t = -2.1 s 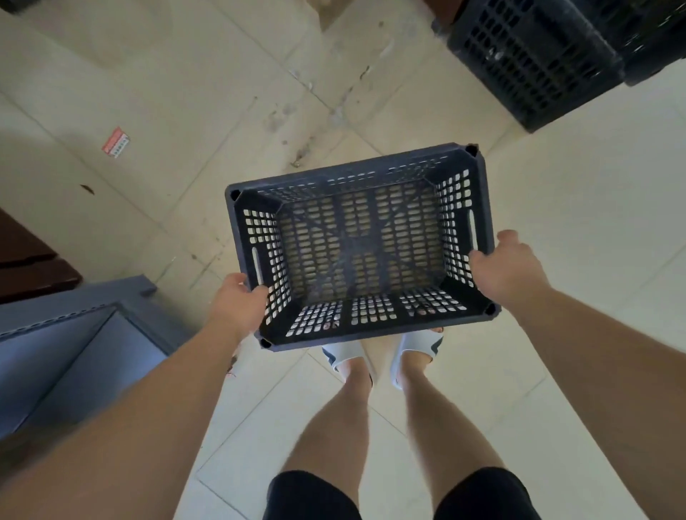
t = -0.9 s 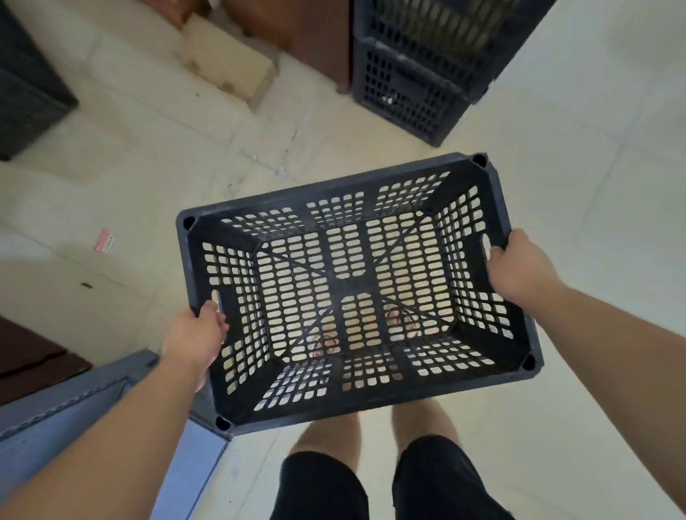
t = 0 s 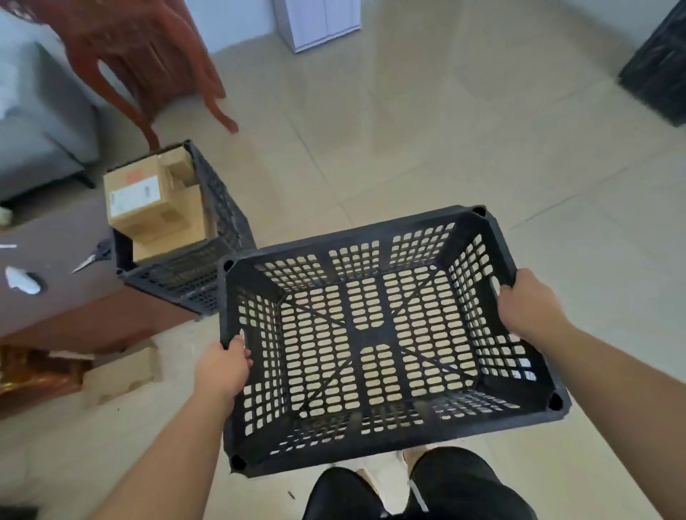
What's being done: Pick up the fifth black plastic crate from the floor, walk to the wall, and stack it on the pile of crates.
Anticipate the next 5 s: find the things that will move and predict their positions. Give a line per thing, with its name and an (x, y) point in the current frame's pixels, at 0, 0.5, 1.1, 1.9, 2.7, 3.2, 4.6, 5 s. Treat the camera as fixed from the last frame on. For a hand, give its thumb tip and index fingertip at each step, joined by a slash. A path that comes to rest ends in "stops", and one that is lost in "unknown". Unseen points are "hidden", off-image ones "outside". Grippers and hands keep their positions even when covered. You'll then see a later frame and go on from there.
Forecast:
black plastic crate: (381, 341) (522, 240) (578, 80) outside outside outside outside outside
left hand: (237, 335)/(246, 350) (371, 197)/(375, 211) (470, 19)/(466, 32) outside outside outside outside outside
right hand: (509, 284)/(517, 286) outside outside outside outside outside outside outside

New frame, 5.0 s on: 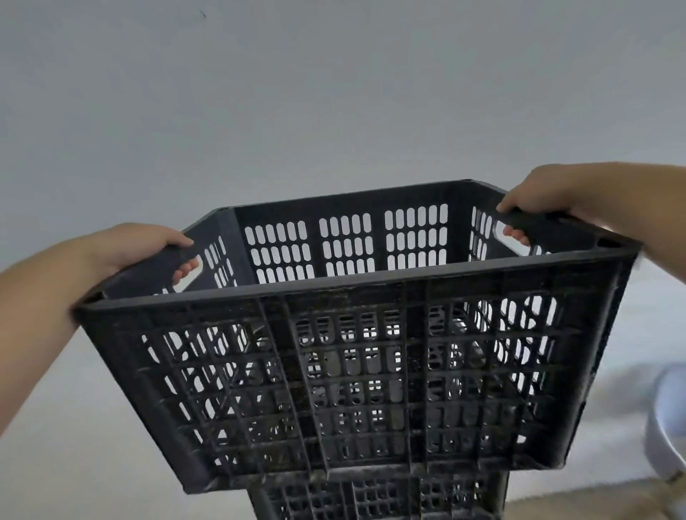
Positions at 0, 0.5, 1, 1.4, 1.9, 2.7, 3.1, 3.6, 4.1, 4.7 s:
black plastic crate: (359, 335) (362, 323) (363, 327) (369, 320) (366, 315) (370, 307) (375, 308) (369, 309) (369, 310) (360, 318)
left hand: (192, 245)/(195, 263) (231, 242)/(234, 257) (230, 249)/(232, 264) (227, 254)/(229, 267) (194, 245)/(224, 266) (213, 329)/(242, 336) (208, 329)/(223, 331) (216, 343)/(222, 339) (221, 344)/(224, 340) (177, 304)/(155, 280)
right hand: (504, 209)/(513, 228) (483, 211)/(490, 226) (473, 222)/(478, 235) (469, 222)/(481, 238) (475, 224)/(491, 241) (497, 311)/(504, 316) (502, 312)/(506, 314) (499, 307)/(505, 315) (505, 309)/(511, 314) (562, 239)/(557, 208)

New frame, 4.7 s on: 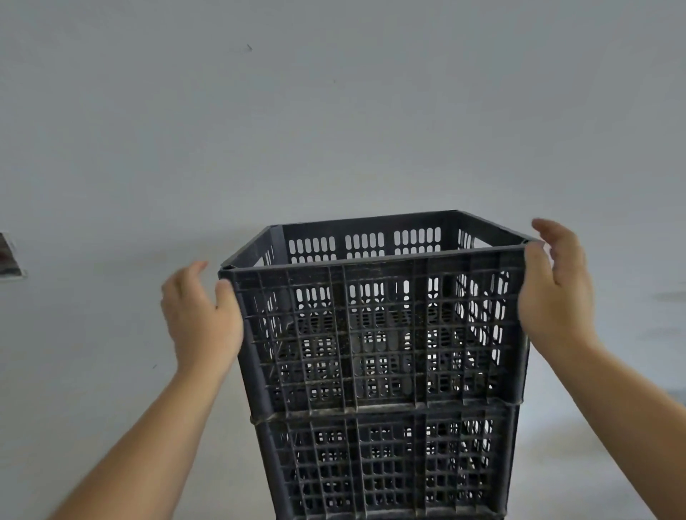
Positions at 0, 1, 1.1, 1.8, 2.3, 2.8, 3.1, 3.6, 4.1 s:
left hand: (217, 283)/(201, 263) (334, 248)/(334, 262) (337, 249)/(335, 262) (291, 215)/(288, 218) (301, 225)/(300, 229) (330, 214)/(321, 204) (360, 219)/(357, 208) (358, 231)/(357, 218) (361, 222)/(348, 209)
right hand: (539, 243)/(539, 218) (400, 245)/(390, 246) (395, 245)/(388, 248) (445, 200)/(451, 199) (442, 210)/(452, 213) (395, 211)/(402, 200) (374, 226)/(373, 211) (377, 240)/(379, 221) (378, 232)/(379, 210)

